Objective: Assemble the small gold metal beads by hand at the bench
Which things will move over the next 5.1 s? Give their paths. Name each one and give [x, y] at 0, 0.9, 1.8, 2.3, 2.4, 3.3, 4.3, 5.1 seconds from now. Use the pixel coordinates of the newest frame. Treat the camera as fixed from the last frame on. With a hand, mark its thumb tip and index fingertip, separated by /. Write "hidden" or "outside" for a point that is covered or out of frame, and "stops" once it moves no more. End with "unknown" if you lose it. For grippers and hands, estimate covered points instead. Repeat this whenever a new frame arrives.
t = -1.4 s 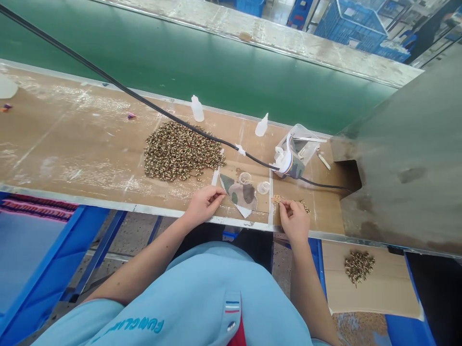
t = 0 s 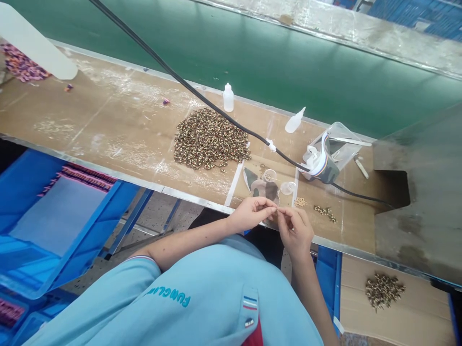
small gold pin: [277, 208] [278, 209] [276, 210] [277, 209] [277, 208] [292, 201] [298, 188] [295, 187]
left hand: [282, 212]/[280, 212] [280, 211]/[277, 212] [279, 211]/[276, 212] [278, 210]/[278, 211] [278, 210]/[278, 211] [223, 171]/[227, 173] [268, 208]/[266, 203] [269, 209]/[268, 205]
right hand: [280, 214]/[277, 211] [283, 213]/[276, 212] [279, 213]/[276, 213] [281, 211]/[278, 214] [281, 211]/[278, 214] [293, 203]/[293, 204] [299, 190]/[300, 194] [300, 187]/[298, 192]

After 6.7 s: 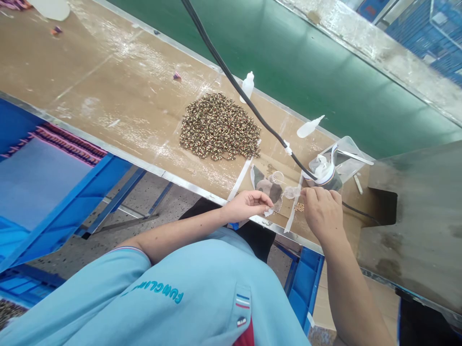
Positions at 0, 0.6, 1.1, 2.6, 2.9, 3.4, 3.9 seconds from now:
small gold pin: [300, 193] [300, 193] [302, 194] [281, 208] [277, 208] stops
right hand: [303, 193]/[302, 199] [304, 193]/[302, 197] [305, 193]/[304, 198] [284, 209]/[281, 211] [280, 209]/[278, 211] stops

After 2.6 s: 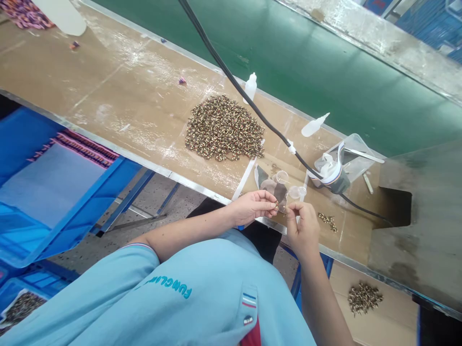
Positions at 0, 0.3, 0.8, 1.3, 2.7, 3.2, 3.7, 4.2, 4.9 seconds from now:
left hand: [279, 206]/[274, 202] [279, 208]/[274, 203] [279, 209]/[275, 204] [281, 210]/[273, 205] [279, 215]/[275, 212] stops
right hand: [288, 209]/[286, 211] [284, 209]/[282, 211] [282, 209]/[280, 212] [282, 209]/[279, 212] [283, 216]/[279, 217] [283, 216]/[279, 217] [282, 215]/[280, 218] [281, 215]/[280, 216] [280, 217]/[280, 214]

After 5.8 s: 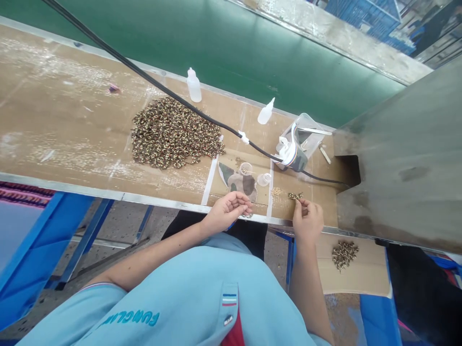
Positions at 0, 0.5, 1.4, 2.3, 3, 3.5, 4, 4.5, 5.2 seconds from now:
small gold pin: hidden [274, 196] [252, 199] [250, 202] [251, 201] [254, 203] [264, 198] [275, 194] [272, 190]
gold metal bead: hidden hidden hidden hidden hidden hidden hidden [198, 162] [243, 187]
left hand: [251, 208]/[248, 202] [250, 207]/[248, 204] [253, 201]/[252, 203] [252, 204]/[251, 206] [252, 204]/[253, 205] [251, 204]/[254, 205] [192, 161]/[197, 162] [198, 163]/[199, 167] [244, 191]/[242, 187]
right hand: [299, 200]/[297, 202] [275, 198]/[274, 199] [256, 202]/[255, 203] [253, 205]/[250, 205] [254, 204]/[252, 206] [256, 204]/[254, 205] [264, 200]/[263, 200] [276, 195]/[275, 196] [273, 190]/[273, 193]

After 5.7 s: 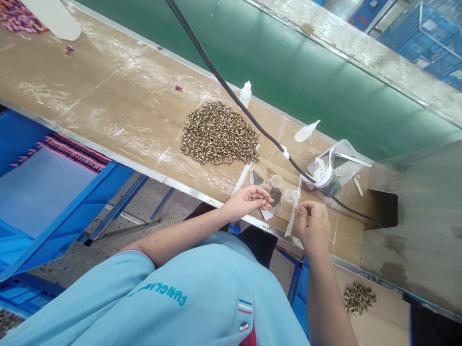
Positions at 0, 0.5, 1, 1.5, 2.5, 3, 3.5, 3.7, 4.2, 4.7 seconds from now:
small gold pin: [297, 207] [301, 198] [300, 195] [298, 194] [298, 194] [299, 202] [275, 209] [274, 209] stops
right hand: [302, 206]/[299, 208] [303, 198]/[302, 203] [302, 195]/[301, 200] [301, 194]/[302, 201] [301, 195]/[301, 200] [301, 202]/[300, 205] [280, 210]/[278, 213] [278, 210]/[276, 213] [275, 209]/[273, 213] [276, 212]/[271, 212]

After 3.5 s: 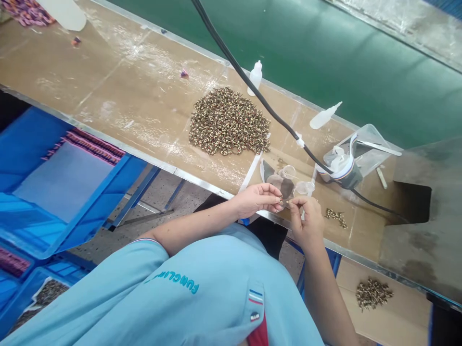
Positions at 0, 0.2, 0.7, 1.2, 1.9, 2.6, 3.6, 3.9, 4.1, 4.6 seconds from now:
gold metal bead: [281, 198] [282, 199] [281, 200] [281, 200] [283, 204] [283, 208] hidden hidden hidden hidden
small gold pin: hidden hidden hidden hidden hidden hidden hidden [311, 205] [310, 205] [300, 206]
left hand: [285, 200]/[279, 196] [284, 201]/[279, 197] [285, 202]/[278, 197] [285, 201]/[278, 197] [286, 204]/[279, 201] [285, 210]/[281, 207] [285, 209]/[283, 207] [284, 209]/[283, 207] [286, 210]/[283, 207] [289, 207]/[286, 208]
right hand: [292, 203]/[290, 206] [290, 203]/[288, 205] [287, 202]/[285, 206] [288, 205]/[283, 204] [285, 209]/[286, 208] [285, 210]/[284, 212] [314, 210]/[312, 211] [312, 207]/[311, 209] [312, 207]/[310, 209] [301, 207]/[301, 209]

